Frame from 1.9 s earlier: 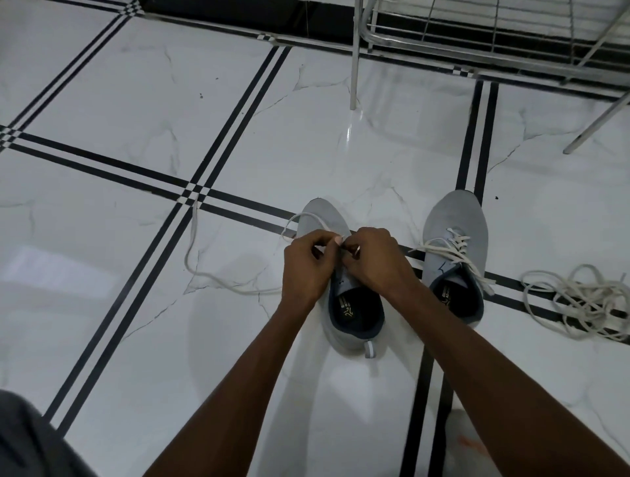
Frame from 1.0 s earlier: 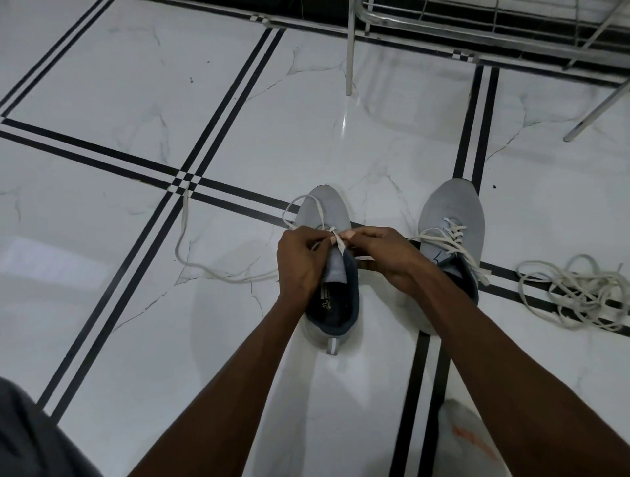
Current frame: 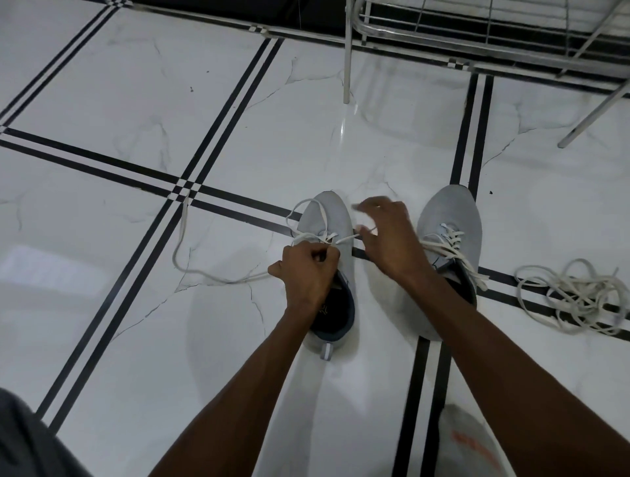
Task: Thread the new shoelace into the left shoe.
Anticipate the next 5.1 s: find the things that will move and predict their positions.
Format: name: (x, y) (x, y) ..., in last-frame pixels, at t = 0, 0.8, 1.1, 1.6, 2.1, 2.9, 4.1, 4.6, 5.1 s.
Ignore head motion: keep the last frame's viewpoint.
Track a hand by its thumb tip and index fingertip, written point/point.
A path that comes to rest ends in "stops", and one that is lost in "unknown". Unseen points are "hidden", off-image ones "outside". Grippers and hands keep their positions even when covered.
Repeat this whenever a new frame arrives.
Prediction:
grey sneaker: (331, 275) (331, 274) (331, 274) (328, 271) (327, 270) (318, 268) stops
white shoelace: (323, 237) (329, 240) (324, 236) (328, 238) (329, 239) (340, 238) (316, 220) (319, 228) (328, 222)
left hand: (327, 244)/(334, 262) (325, 242)/(330, 259) (326, 240)/(334, 252) (325, 239)/(330, 250) (323, 240)/(327, 250) (332, 224)/(327, 213) (312, 213)/(304, 192) (322, 210)/(325, 210) (330, 214)/(334, 212)
right hand: (358, 229)/(355, 212) (392, 248)/(390, 253) (353, 243)/(353, 252) (370, 250)/(369, 256) (377, 243)/(368, 248) (367, 222)/(367, 226) (354, 214)/(349, 217) (345, 202)/(345, 200) (338, 202)/(337, 207)

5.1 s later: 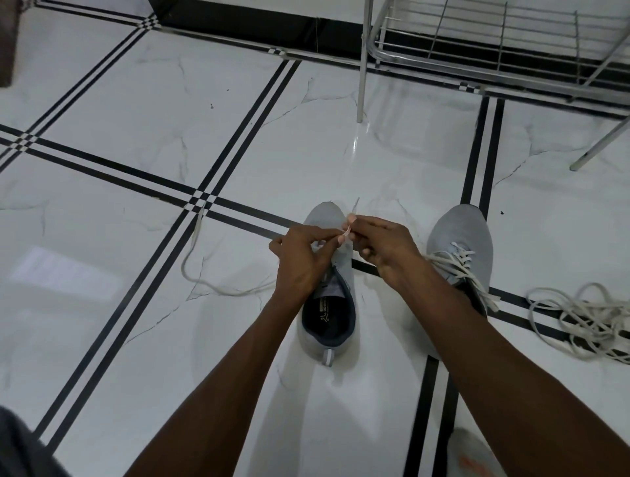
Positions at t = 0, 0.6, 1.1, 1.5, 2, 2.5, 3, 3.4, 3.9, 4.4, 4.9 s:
white shoelace: (340, 237) (311, 250) (310, 250) (312, 250) (319, 249) (313, 249) (322, 252) (314, 252) (308, 254) (305, 259) (330, 215)
left hand: (342, 230)/(346, 228) (324, 272)/(314, 266) (311, 260)/(314, 253) (303, 254)/(318, 257) (314, 257)/(316, 258) (316, 261)/(315, 259) (319, 259)/(318, 250) (305, 259)/(305, 247) (314, 254)/(307, 242) (298, 255)/(299, 284) (336, 226)/(339, 233)
right hand: (350, 218)/(348, 223) (329, 252)/(326, 253) (326, 260)/(327, 262) (324, 256)/(328, 257) (322, 258)/(329, 278) (328, 262)/(326, 263) (332, 260)/(331, 265) (335, 260)/(334, 268) (333, 259)/(333, 266) (340, 258)/(337, 267) (342, 196)/(327, 211)

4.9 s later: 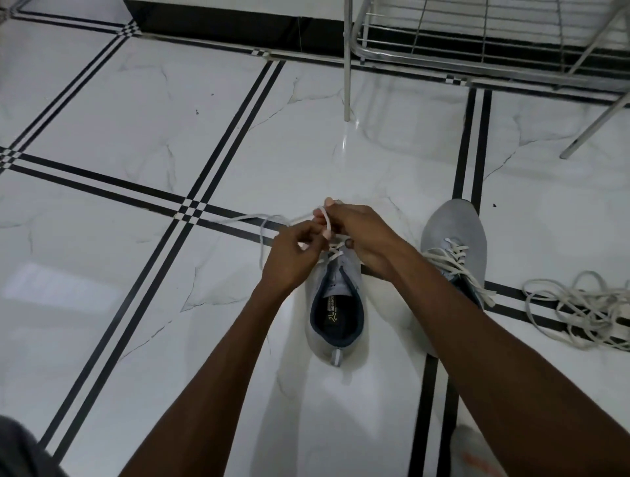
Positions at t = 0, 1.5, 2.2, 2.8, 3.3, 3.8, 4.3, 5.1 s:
grey sneaker: (335, 283) (331, 282) (337, 287) (335, 284) (330, 278) (331, 276) (330, 276) (328, 272)
white shoelace: (320, 218) (294, 255) (316, 257) (325, 252) (325, 247) stops
left hand: (326, 230)/(331, 236) (258, 185)/(260, 191) (331, 265)/(334, 263) (339, 261)/(336, 261) (329, 257)/(326, 282) (328, 256)/(324, 280) (325, 258)/(323, 281) (324, 255)/(321, 276)
right hand: (331, 198)/(317, 214) (324, 270)/(340, 260) (355, 264)/(344, 262) (346, 263)/(345, 264) (370, 247)/(365, 251) (359, 254)/(360, 264) (387, 265)/(388, 270) (378, 261)/(375, 268)

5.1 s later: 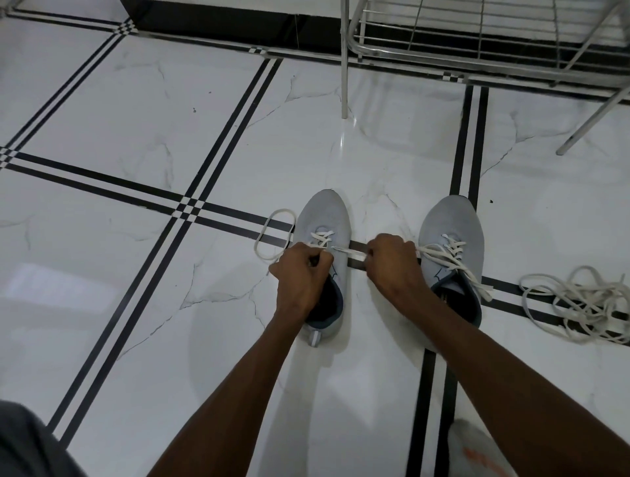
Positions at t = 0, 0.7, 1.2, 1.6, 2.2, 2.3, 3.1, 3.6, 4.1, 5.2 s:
white shoelace: (324, 242) (339, 243) (343, 213) (339, 220) (319, 229) (317, 232) (299, 227) stops
left hand: (323, 251)/(320, 272) (330, 245)/(320, 239) (336, 221)/(324, 203) (335, 217)/(328, 191) (310, 209)/(310, 210) (309, 208)/(306, 208) (317, 262)/(308, 248) (302, 252)/(308, 245) (302, 252)/(308, 244) (287, 244)/(306, 250)
right hand: (376, 257)/(373, 265) (379, 242)/(370, 242) (376, 223)/(368, 223) (370, 218)/(361, 217) (376, 184)/(362, 185) (374, 182)/(357, 171) (321, 237)/(316, 232) (318, 249)/(316, 252) (313, 257)/(315, 256) (316, 250)/(323, 241)

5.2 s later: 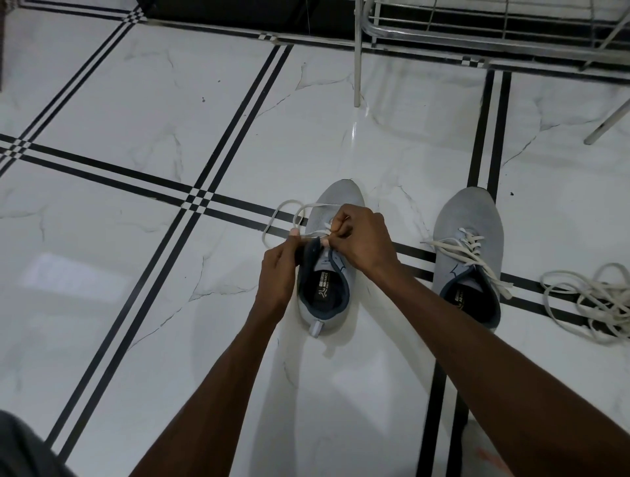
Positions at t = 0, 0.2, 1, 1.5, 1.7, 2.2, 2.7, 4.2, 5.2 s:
grey sneaker: (329, 258) (333, 257) (339, 262) stops
white shoelace: (305, 218) (305, 222) (317, 240) (320, 239) (315, 244) (313, 244) (314, 245) (335, 223) (343, 234)
left hand: (297, 237)/(316, 243) (312, 247)/(317, 245) (293, 248)/(295, 251) (317, 246)/(319, 247) (268, 251)/(268, 249) (266, 250)/(272, 253) (281, 249)/(283, 251) (289, 249)/(290, 253) (331, 219)/(332, 225)
right hand: (327, 243)/(334, 234) (327, 240)/(336, 237) (341, 248)/(340, 249) (339, 249)/(339, 248) (341, 249)/(342, 247) (345, 248)/(344, 246) (346, 247)/(346, 246) (405, 172)/(391, 172) (339, 268)/(358, 268)

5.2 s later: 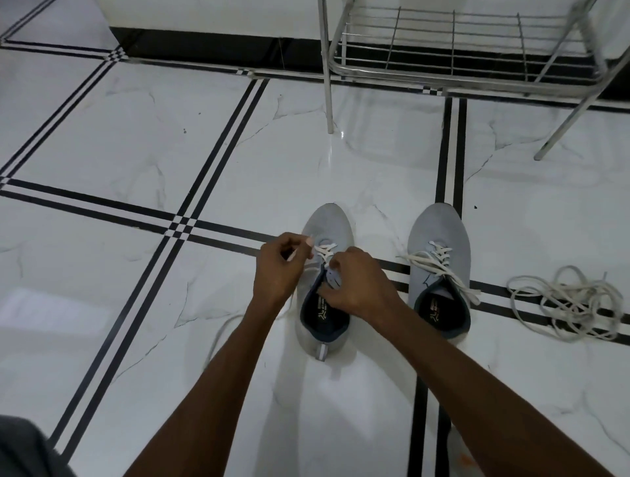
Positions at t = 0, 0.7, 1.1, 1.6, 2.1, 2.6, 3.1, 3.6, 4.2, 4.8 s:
grey sneaker: (324, 280) (328, 280) (329, 280) (329, 278) (324, 268) (320, 269) (320, 269) (319, 268) stops
white shoelace: (321, 253) (322, 253) (322, 253) (326, 252) (322, 253) (320, 249) (320, 252) (320, 251) (325, 252) (323, 231)
left hand: (308, 240)/(310, 245) (328, 267)/(329, 267) (333, 267)/(330, 268) (327, 261)/(321, 267) (324, 265)/(320, 288) (320, 263)/(319, 283) (321, 264)/(322, 282) (319, 263)/(322, 280) (316, 264)/(319, 279) (311, 230)/(298, 214)
right hand: (319, 285)/(337, 284) (342, 268)/(338, 267) (344, 269)/(341, 268) (338, 266)/(337, 269) (383, 274)/(379, 271) (369, 268)/(369, 273) (382, 275)/(378, 276) (368, 270)/(365, 257) (351, 262)/(348, 260) (372, 227)/(363, 230)

